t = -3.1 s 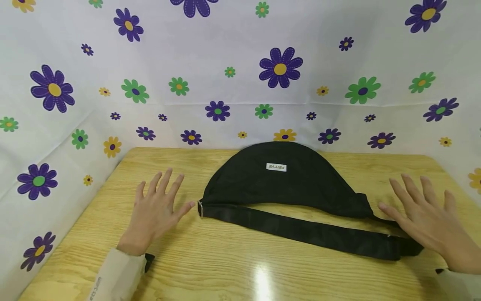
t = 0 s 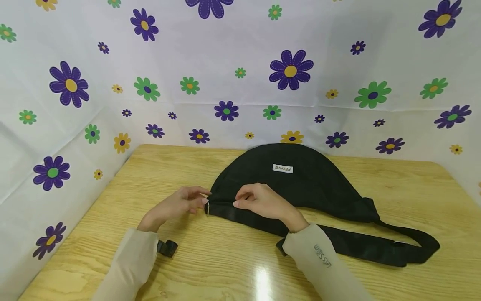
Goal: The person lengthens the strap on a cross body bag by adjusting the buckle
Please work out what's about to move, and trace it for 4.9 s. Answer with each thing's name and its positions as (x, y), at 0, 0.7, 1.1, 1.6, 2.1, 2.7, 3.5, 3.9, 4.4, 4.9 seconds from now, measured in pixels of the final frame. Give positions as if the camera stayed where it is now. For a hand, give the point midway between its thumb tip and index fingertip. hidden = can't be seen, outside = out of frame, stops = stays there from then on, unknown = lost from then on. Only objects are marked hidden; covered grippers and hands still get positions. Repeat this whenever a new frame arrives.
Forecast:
left hand: (211, 197) (214, 193) (216, 192) (222, 195) stops
right hand: (237, 202) (226, 204) (230, 196) (232, 196) (231, 193) (232, 196) (227, 194) (232, 204) (229, 201) (237, 207)

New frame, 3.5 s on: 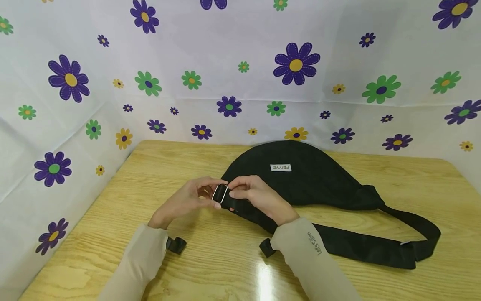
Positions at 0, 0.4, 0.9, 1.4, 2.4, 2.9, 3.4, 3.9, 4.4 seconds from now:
right hand: (230, 191) (235, 202) (232, 199) (240, 205) (244, 203) (237, 199) (237, 199) (235, 191) (226, 188)

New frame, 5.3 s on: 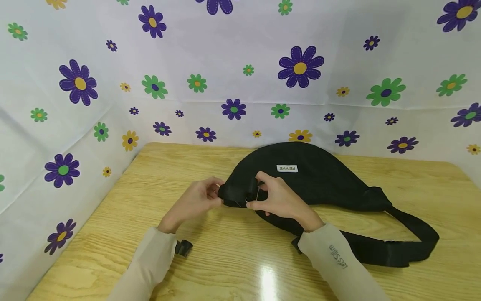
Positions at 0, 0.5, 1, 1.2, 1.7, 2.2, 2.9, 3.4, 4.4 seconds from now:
left hand: (224, 193) (219, 190) (217, 190) (218, 191) (220, 191) (247, 187) (268, 201) (271, 202) (277, 199)
right hand: (251, 196) (266, 199) (273, 204) (274, 205) (274, 204) (271, 204) (269, 202) (272, 201) (282, 198)

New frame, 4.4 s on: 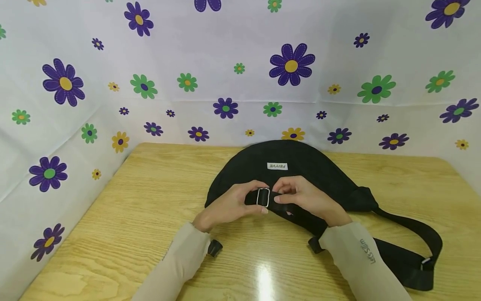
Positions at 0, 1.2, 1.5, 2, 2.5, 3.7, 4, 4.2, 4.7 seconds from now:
left hand: (270, 198) (270, 195) (272, 195) (266, 186) (269, 190) (271, 196) (270, 193) (269, 193) (270, 198)

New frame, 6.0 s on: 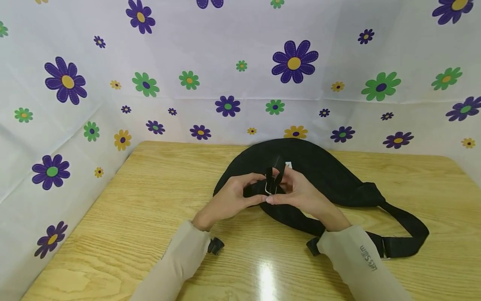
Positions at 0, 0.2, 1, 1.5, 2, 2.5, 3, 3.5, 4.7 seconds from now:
left hand: (267, 187) (267, 186) (268, 187) (265, 190) (257, 193) (244, 193) (237, 192) (241, 192) (229, 207)
right hand: (268, 184) (267, 184) (266, 185) (269, 186) (279, 195) (288, 199) (295, 203) (299, 204) (342, 225)

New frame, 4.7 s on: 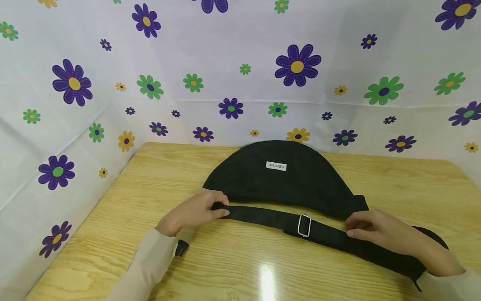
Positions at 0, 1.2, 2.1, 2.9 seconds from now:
left hand: (231, 209) (208, 218) (205, 210) unknown
right hand: (344, 228) (404, 220) (412, 219) unknown

